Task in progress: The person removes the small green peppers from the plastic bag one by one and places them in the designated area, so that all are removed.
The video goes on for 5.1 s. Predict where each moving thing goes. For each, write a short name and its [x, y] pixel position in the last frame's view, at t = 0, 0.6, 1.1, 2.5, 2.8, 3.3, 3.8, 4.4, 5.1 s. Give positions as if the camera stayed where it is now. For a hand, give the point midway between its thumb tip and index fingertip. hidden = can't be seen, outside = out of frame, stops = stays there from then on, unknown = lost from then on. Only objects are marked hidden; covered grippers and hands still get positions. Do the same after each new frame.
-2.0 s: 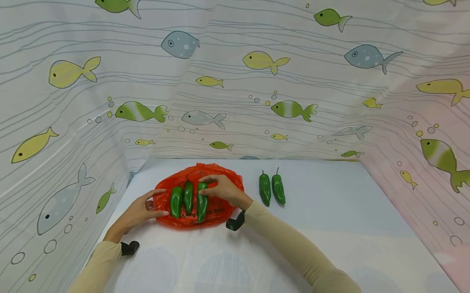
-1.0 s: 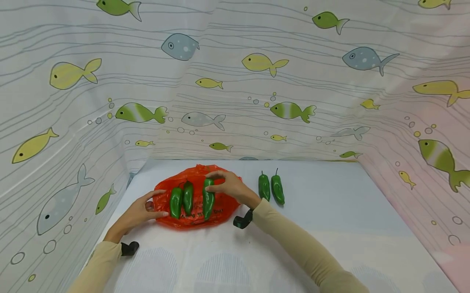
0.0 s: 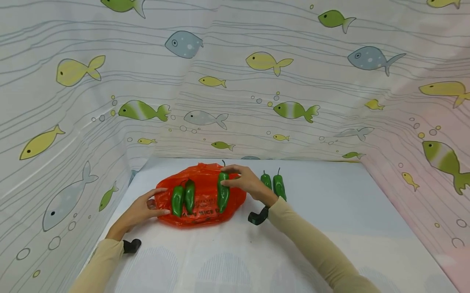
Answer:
small green pepper: [222, 192] [232, 188] [239, 188] [263, 186] [268, 186] [276, 186] [284, 187] [292, 187] [294, 189]
right hand: [217, 177] [226, 175] [234, 175] [259, 173] [264, 173] [272, 174] [282, 175] [289, 175] [290, 178]

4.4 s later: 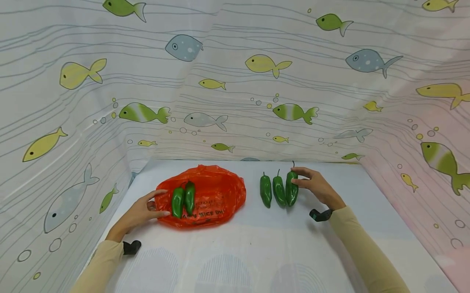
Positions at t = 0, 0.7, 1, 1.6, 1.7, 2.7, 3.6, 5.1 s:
right hand: [289, 176] [289, 179] [288, 179] [289, 178] [289, 178] [288, 169] [251, 172] [201, 185]

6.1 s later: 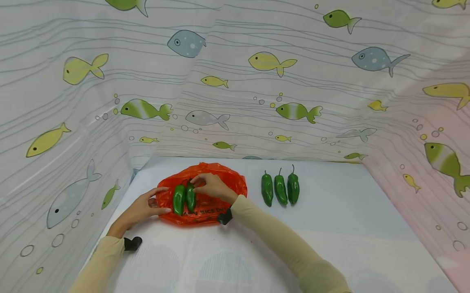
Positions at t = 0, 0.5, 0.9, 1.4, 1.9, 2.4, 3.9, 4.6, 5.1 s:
small green pepper: [191, 196] [191, 197] [191, 197] [191, 196] [191, 199] [191, 201] [201, 199] [208, 202] [213, 199]
right hand: [187, 188] [185, 187] [185, 186] [184, 186] [183, 189] [181, 191] [192, 188] [199, 191] [204, 187]

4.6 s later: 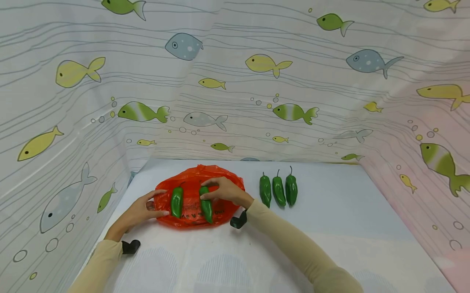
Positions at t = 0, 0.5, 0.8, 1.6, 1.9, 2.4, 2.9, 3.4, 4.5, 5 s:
small green pepper: [206, 203] [211, 201] [213, 200] [222, 202] [225, 201] [233, 197] [245, 194] [255, 192] [279, 191] [289, 190]
right hand: [197, 193] [202, 189] [204, 187] [211, 191] [215, 189] [224, 185] [236, 182] [247, 179] [274, 178] [283, 178]

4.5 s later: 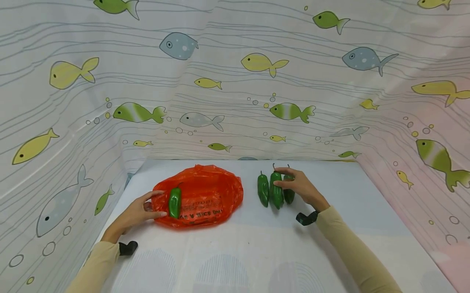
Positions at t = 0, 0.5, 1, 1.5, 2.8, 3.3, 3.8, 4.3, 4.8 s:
small green pepper: [276, 190] [286, 189] [289, 188] [298, 187] stops
right hand: [271, 177] [281, 177] [287, 176] [295, 174] [299, 175] [301, 172] [283, 169] [262, 170] [241, 174]

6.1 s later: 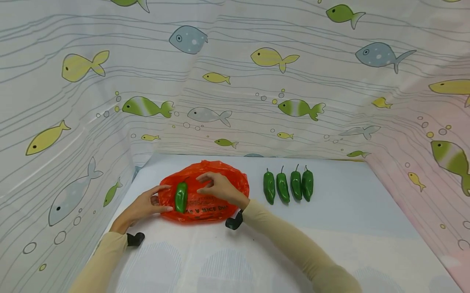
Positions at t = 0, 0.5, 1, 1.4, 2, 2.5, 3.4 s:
small green pepper: [181, 197] [181, 197] [181, 197] [181, 198] [182, 198] [184, 197] [191, 198]
right hand: [192, 187] [185, 190] [179, 190] [174, 190] [174, 189] [176, 187] [183, 186]

